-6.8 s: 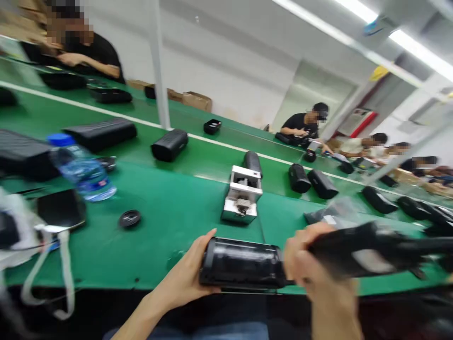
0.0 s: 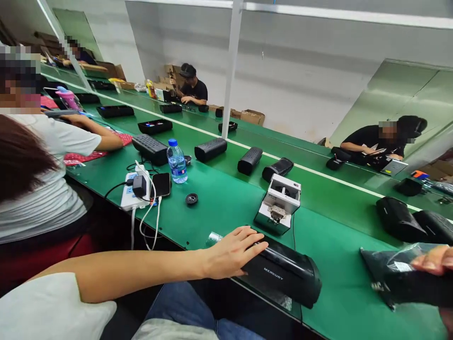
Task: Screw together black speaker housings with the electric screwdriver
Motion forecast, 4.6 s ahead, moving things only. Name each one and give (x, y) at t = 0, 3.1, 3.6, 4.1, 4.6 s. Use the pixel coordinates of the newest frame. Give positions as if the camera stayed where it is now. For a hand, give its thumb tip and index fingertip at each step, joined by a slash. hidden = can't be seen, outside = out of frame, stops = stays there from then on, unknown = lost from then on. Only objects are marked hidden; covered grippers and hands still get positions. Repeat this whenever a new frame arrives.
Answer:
black electric screwdriver: hidden (323, 180) (314, 176) hidden hidden
black speaker housing: (282, 270) (272, 274) (271, 272) stops
left hand: (244, 277)/(267, 247) (238, 291)/(247, 231) stops

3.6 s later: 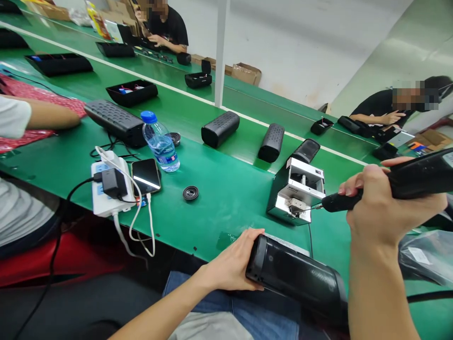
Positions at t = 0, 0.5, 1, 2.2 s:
black electric screwdriver: (396, 182) hidden hidden (410, 197)

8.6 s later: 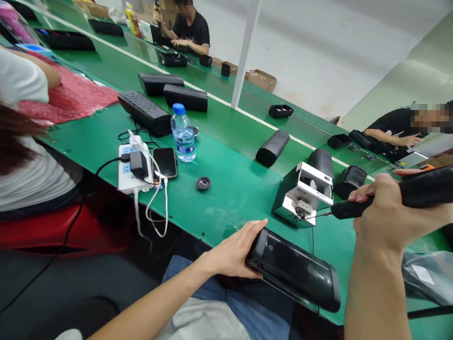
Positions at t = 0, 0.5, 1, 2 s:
black electric screwdriver: (403, 194) (386, 224) (358, 275) hidden
black speaker housing: (294, 268) (293, 274) (272, 264) (293, 269)
left hand: (261, 285)/(268, 222) (265, 292)/(266, 219) (264, 291)/(271, 223) (253, 275)/(268, 223)

